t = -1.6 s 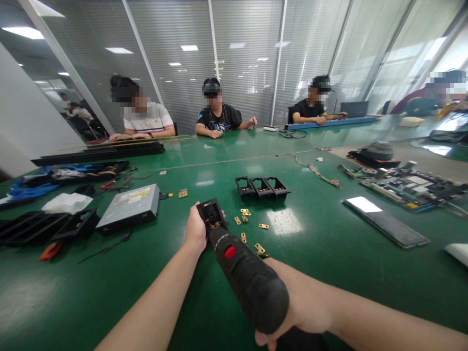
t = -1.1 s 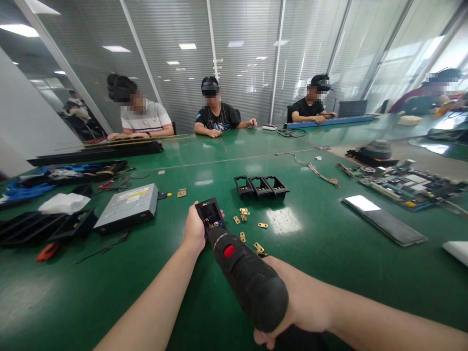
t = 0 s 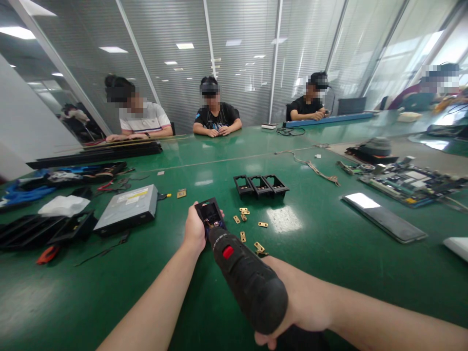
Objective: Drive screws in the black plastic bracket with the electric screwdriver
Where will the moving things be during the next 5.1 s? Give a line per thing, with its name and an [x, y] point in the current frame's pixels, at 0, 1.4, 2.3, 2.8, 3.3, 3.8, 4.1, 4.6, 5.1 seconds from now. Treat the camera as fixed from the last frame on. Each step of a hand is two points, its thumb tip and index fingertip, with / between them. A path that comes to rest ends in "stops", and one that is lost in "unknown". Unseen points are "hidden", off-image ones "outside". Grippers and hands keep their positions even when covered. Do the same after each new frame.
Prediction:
right hand: outside/[249, 316] outside/[250, 319] outside/[262, 320] outside/[259, 323] outside/[258, 319] outside/[256, 311] outside/[249, 303] outside/[260, 309] outside/[262, 311]

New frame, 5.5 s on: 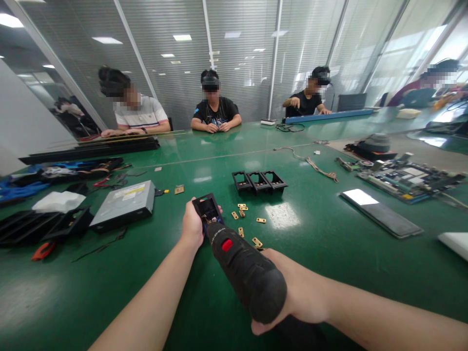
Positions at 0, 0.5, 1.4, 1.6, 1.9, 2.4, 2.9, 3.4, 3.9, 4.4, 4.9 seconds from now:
right hand: outside/[254, 302] outside/[253, 302] outside/[253, 301] outside/[254, 300] outside/[257, 304] outside/[256, 305] outside/[260, 303] outside/[256, 303] outside/[258, 302] outside/[246, 301] [241, 331]/[234, 252]

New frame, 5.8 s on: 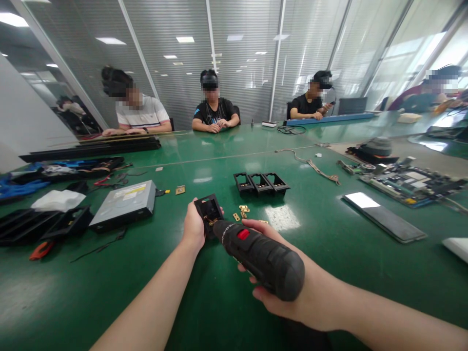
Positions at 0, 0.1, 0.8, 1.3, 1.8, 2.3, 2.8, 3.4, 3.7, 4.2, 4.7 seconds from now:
black electric screwdriver with red switch: [259, 256] [259, 257] [258, 258] [258, 257] [258, 257] [258, 258] [258, 258] [257, 259] [258, 259] [254, 261] [250, 275]
right hand: [255, 305]/[237, 223] [252, 309]/[237, 222] [250, 304]/[239, 220] [246, 309]/[238, 222] [245, 312]/[236, 224] [241, 320]/[234, 225] [241, 317]/[236, 224] [246, 315]/[237, 226] [247, 315]/[237, 225] [246, 309]/[237, 225] [235, 321]/[236, 228]

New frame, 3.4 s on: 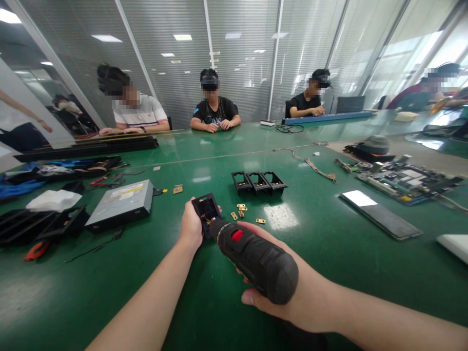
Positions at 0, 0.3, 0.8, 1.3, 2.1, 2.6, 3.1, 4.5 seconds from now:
black electric screwdriver with red switch: [254, 257] [254, 258] [251, 260] [246, 274] [245, 287] [246, 287] [246, 286] [245, 281]
left hand: [195, 198]/[210, 201] [195, 198]/[209, 200] [193, 198]/[210, 201] [185, 196]/[205, 199] [178, 195]/[197, 202] [177, 196]/[197, 202] [177, 195]/[198, 202] [181, 194]/[201, 197]
right hand: [241, 314]/[234, 225] [243, 313]/[234, 224] [242, 308]/[234, 224] [232, 319]/[233, 227] [230, 289]/[224, 265] [230, 293]/[229, 241] [237, 299]/[238, 232] [231, 317]/[229, 231]

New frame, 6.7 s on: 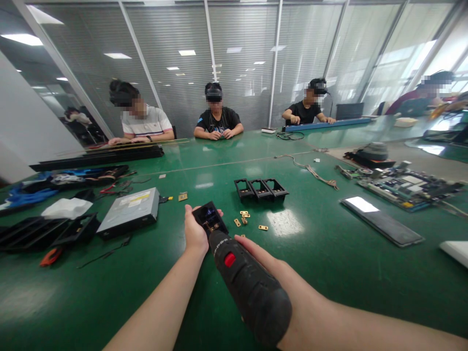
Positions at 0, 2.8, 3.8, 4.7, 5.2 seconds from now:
right hand: [232, 313]/[231, 238] [233, 293]/[232, 238] [234, 309]/[237, 237] [240, 307]/[235, 235] [240, 320]/[233, 235]

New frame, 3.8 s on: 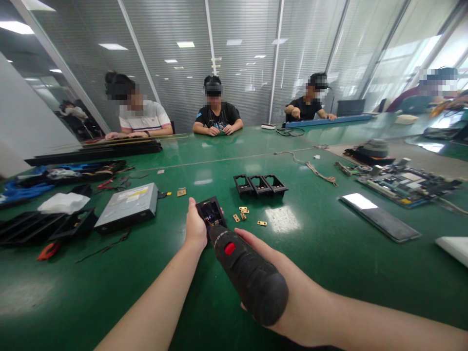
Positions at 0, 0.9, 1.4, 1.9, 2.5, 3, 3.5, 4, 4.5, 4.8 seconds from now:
right hand: [232, 302]/[235, 232] [238, 300]/[233, 230] [238, 313]/[232, 230] [235, 286]/[235, 231] [236, 299]/[234, 231] [238, 302]/[236, 231] [235, 275]/[237, 231] [233, 292]/[227, 235] [232, 282]/[228, 233] [229, 270]/[228, 240]

